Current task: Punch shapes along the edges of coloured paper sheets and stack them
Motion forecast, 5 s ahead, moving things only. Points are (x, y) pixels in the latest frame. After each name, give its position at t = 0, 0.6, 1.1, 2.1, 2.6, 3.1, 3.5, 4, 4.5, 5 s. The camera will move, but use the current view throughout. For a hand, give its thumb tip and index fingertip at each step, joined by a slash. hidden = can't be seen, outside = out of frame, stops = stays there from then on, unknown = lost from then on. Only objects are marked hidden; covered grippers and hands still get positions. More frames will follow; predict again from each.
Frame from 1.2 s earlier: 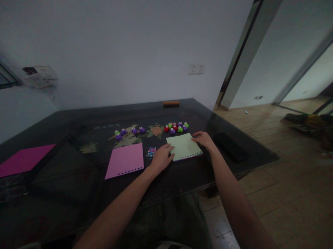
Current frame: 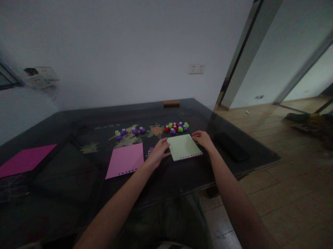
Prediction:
light pink paper sheet: (126, 160) (126, 160) (126, 160) (123, 159) (124, 159) (123, 158) (122, 157) (121, 146) (132, 133) (143, 136)
left hand: (170, 144)/(169, 139) (172, 146)/(173, 140) (117, 142)/(121, 141) (124, 158)/(124, 146) (124, 158)/(123, 146) (118, 152)/(118, 145) (115, 151)/(117, 149) (111, 142)/(113, 141) (127, 143)/(130, 145) (136, 146)/(137, 151)
right hand: (193, 138)/(192, 136) (193, 137)/(193, 135) (166, 134)/(165, 133) (132, 154)/(136, 144) (134, 153)/(135, 143) (135, 151)/(136, 143) (135, 149)/(136, 140) (132, 145)/(133, 145) (144, 134)/(145, 134) (153, 147)/(153, 145)

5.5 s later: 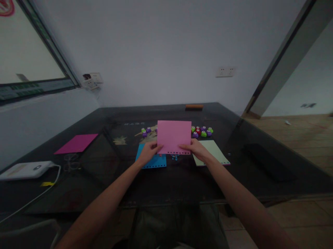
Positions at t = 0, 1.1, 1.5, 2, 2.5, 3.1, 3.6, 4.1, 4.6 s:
light pink paper sheet: (174, 137) (180, 132) (180, 132) (183, 131) (190, 124) (189, 124) (189, 125) (188, 126) (184, 129)
purple craft punch: hidden (143, 134) (142, 134) (153, 129) (171, 143) stops
left hand: (163, 145)/(163, 149) (148, 134)/(143, 134) (148, 134)/(143, 134) (158, 132)/(156, 126) (172, 141)/(171, 138) (176, 146)/(175, 141) stops
right hand: (180, 147)/(178, 144) (183, 141)/(183, 138) (183, 141)/(183, 138) (185, 140)/(186, 136) (192, 134)/(192, 131) (191, 135)/(190, 132) (190, 135)/(190, 131) (189, 136)/(189, 132) (188, 138)/(187, 136)

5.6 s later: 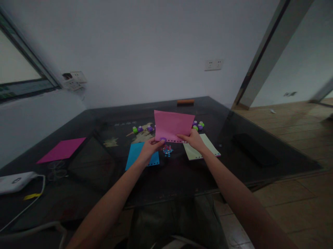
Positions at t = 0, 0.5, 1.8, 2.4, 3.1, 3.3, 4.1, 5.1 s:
right hand: (178, 136)/(178, 135) (178, 136)/(177, 133) (177, 136)/(177, 133) (177, 136)/(177, 133) (177, 136)/(177, 132) (177, 136)/(176, 132) (178, 135)/(179, 131) (181, 133)/(182, 128)

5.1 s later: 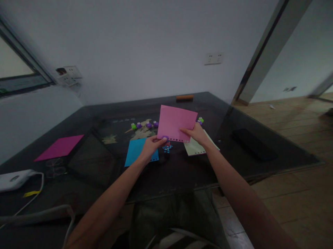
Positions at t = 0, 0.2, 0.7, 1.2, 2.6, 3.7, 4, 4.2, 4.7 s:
light pink paper sheet: (176, 124) (177, 124) (178, 123) (179, 121) (211, 109) (217, 114) (215, 115) (213, 116) (197, 125)
purple craft punch: (165, 139) (165, 139) (166, 142) (163, 145) (163, 135) hidden hidden (180, 125) (180, 125)
left hand: (167, 139)/(167, 137) (167, 139)/(167, 137) (168, 144)/(168, 140) (164, 150)/(168, 141) (168, 137)/(169, 132) unknown
right hand: (181, 129)/(181, 124) (181, 129)/(181, 124) (182, 127)/(182, 122) (184, 126)/(185, 121) (214, 116)/(216, 113) (222, 121)/(222, 119) (221, 122)/(221, 119) (219, 122)/(219, 120) (207, 128)/(206, 125)

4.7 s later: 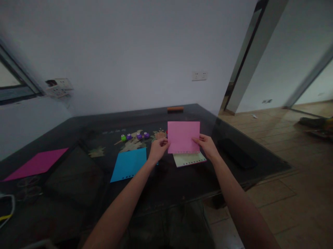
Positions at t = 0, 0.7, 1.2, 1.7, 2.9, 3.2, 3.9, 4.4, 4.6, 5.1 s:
light pink paper sheet: (184, 137) (185, 139) (186, 144) (187, 150) (187, 151) stops
left hand: (170, 144)/(170, 143) (172, 146)/(169, 137) (173, 150)/(175, 148) (175, 154)/(176, 153) (178, 159)/(177, 151) (178, 159)/(176, 151) (178, 157)/(178, 151) (184, 164)/(184, 155) stops
right hand: (192, 139)/(192, 137) (196, 137)/(197, 134) (196, 140)/(196, 137) (196, 145)/(195, 141) (196, 147)/(195, 142) (196, 148)/(196, 143) (197, 145)/(197, 143) (189, 144)/(189, 141) stops

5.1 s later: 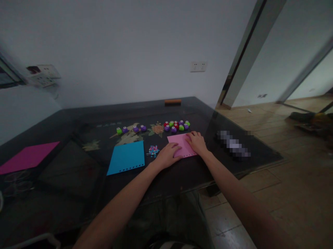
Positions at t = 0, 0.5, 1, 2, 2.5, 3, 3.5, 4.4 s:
blue paper sheet: (127, 157) (127, 157) (127, 157) (128, 155) (127, 155) (127, 154) (126, 148) (128, 136)
left hand: (182, 157)/(182, 148) (164, 140)/(167, 136) (116, 143)/(119, 140) (124, 152)/(123, 143) (123, 152)/(122, 143) (122, 150)/(120, 142) (115, 139)/(118, 139) (123, 143)/(119, 151)
right hand: (187, 138)/(187, 134) (189, 132)/(188, 132) (149, 139)/(147, 137) (136, 149)/(139, 140) (137, 146)/(137, 140) (138, 141)/(139, 139) (139, 135)/(141, 136) (142, 130)/(144, 131)

